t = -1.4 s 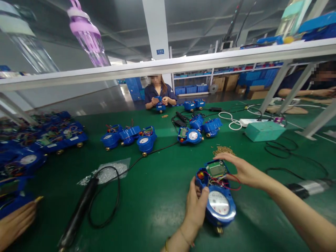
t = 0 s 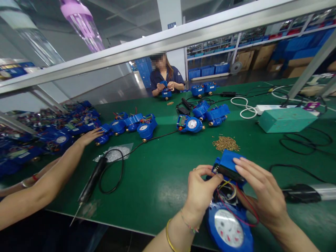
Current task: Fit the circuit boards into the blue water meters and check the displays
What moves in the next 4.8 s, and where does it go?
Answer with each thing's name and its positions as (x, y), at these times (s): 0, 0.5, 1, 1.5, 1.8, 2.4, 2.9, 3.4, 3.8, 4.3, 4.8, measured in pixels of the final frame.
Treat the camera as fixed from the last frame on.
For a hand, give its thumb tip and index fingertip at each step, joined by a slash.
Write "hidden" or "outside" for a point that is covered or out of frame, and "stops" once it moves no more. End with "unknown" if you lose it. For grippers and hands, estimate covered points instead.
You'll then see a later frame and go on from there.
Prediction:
left hand: (221, 176)/(221, 180) (218, 179)/(221, 182) (220, 178)/(222, 184) (223, 181)/(224, 186) (222, 182)/(222, 185) (219, 182)/(223, 187) (220, 181)/(220, 185) (223, 186)/(219, 156) (228, 186)/(226, 155) (229, 184)/(224, 157) (224, 180)/(222, 162)
right hand: (234, 180)/(239, 168) (235, 180)/(237, 168) (237, 180)/(239, 165) (239, 181)/(241, 165) (238, 182)/(241, 166) (237, 184)/(239, 166) (235, 183)/(235, 163) (232, 182)/(232, 162) (232, 181)/(233, 161) (262, 182)/(263, 155) (232, 190)/(231, 191)

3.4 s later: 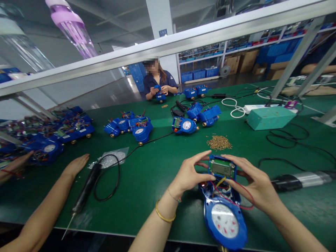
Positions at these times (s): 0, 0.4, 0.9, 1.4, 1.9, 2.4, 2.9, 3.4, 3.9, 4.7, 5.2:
left hand: (218, 182)/(213, 154) (222, 182)/(219, 153) (223, 180)/(217, 155) (218, 176)/(215, 159) (216, 176)/(213, 164) (216, 177)/(214, 163) (214, 178)/(208, 158) stops
right hand: (226, 178)/(224, 158) (225, 176)/(225, 158) (251, 175)/(250, 149) (225, 184)/(225, 185) (225, 181)/(223, 187) (223, 178)/(221, 186) (226, 182)/(223, 190) (224, 183)/(220, 186) (224, 180)/(223, 188) (220, 183)/(220, 187) (222, 184)/(220, 187)

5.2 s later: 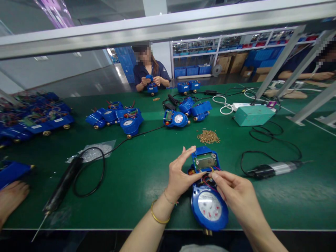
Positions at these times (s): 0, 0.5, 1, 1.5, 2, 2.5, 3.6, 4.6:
left hand: (207, 172)/(197, 150) (207, 173)/(197, 150) (207, 173)/(196, 150) (208, 173)/(197, 151) (207, 174)/(198, 151) (208, 174)/(198, 151) (208, 176)/(197, 157) (207, 174)/(195, 156)
right hand: (210, 174)/(208, 178) (208, 174)/(207, 178) (209, 174)/(208, 180) (211, 172)/(210, 179) (210, 171)/(214, 185) (209, 173)/(213, 184) (209, 172)/(215, 186) (208, 172)/(209, 181)

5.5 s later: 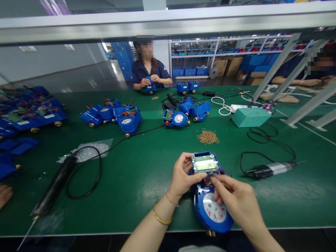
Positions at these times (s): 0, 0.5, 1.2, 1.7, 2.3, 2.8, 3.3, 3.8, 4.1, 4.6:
left hand: (210, 178)/(197, 159) (210, 179)/(201, 159) (216, 181)/(202, 162) (217, 180)/(203, 159) (219, 181)/(205, 159) (213, 174)/(199, 158) (212, 172)/(198, 159) (215, 180)/(203, 159) (216, 181)/(205, 160) (213, 176)/(201, 161)
right hand: (210, 178)/(209, 188) (210, 179)/(218, 201) (217, 188)/(215, 186) (226, 180)/(224, 180) (225, 170)/(227, 177) (218, 168)/(216, 172) (211, 182)/(210, 165) (219, 173)/(214, 179) (216, 172)/(211, 176) (205, 182)/(210, 172)

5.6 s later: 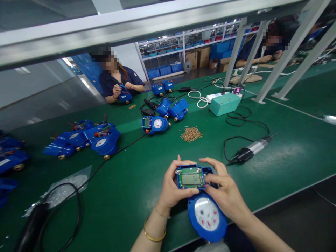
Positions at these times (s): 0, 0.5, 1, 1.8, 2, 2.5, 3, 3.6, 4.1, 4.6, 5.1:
blue water meter with white dial: (205, 206) (205, 209) (202, 207) (205, 205) (206, 206) (207, 206) (208, 207) (209, 206) (210, 208) stops
green LCD circuit board in blue holder: (191, 178) (198, 184) (199, 182) (202, 178) (204, 178) (205, 180) (205, 181) (206, 181) (207, 184) (207, 183) (202, 186)
left hand: (202, 194)/(190, 167) (210, 206)/(200, 170) (210, 201)/(198, 170) (216, 195)/(202, 171) (218, 194)/(203, 171) (218, 197)/(204, 171) (218, 199)/(204, 172) (219, 196)/(204, 171) (209, 203)/(204, 170) (209, 202)/(201, 175) (206, 207)/(195, 178)
right hand: (201, 181)/(200, 188) (209, 187)/(205, 193) (207, 187)/(207, 193) (208, 187)/(205, 183) (209, 188)/(206, 180) (217, 188)/(219, 190) (223, 198)/(217, 183) (219, 200)/(218, 178) (213, 195)/(212, 171) (223, 204)/(218, 174) (222, 203)/(213, 179)

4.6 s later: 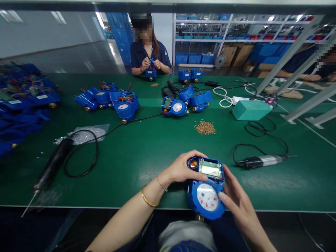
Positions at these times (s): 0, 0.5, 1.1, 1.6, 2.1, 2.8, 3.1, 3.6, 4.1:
blue water meter with white dial: (207, 190) (204, 190) (202, 183) (203, 189) (203, 188) (205, 188) (204, 186) (204, 186) (205, 189)
green LCD circuit board in blue holder: (211, 169) (205, 169) (204, 170) (205, 169) (205, 168) (206, 168) stops
small brass screw: hidden hidden hidden hidden hidden (215, 138) (198, 151) (197, 154) (199, 159)
left hand: (210, 182)/(208, 160) (206, 184)/(201, 160) (205, 186)/(201, 161) (206, 184)/(203, 160) (206, 182)/(204, 159) (208, 183)/(203, 157) (205, 183)/(198, 156) (204, 181)/(198, 157) (205, 182)/(197, 151)
right hand: (220, 188)/(223, 166) (219, 188)/(215, 168) (191, 121)/(193, 120) (190, 122)/(192, 120) (214, 143)/(218, 147) (212, 137)/(215, 140) (197, 151)/(201, 155) (198, 156)/(198, 155) (193, 158)/(199, 163)

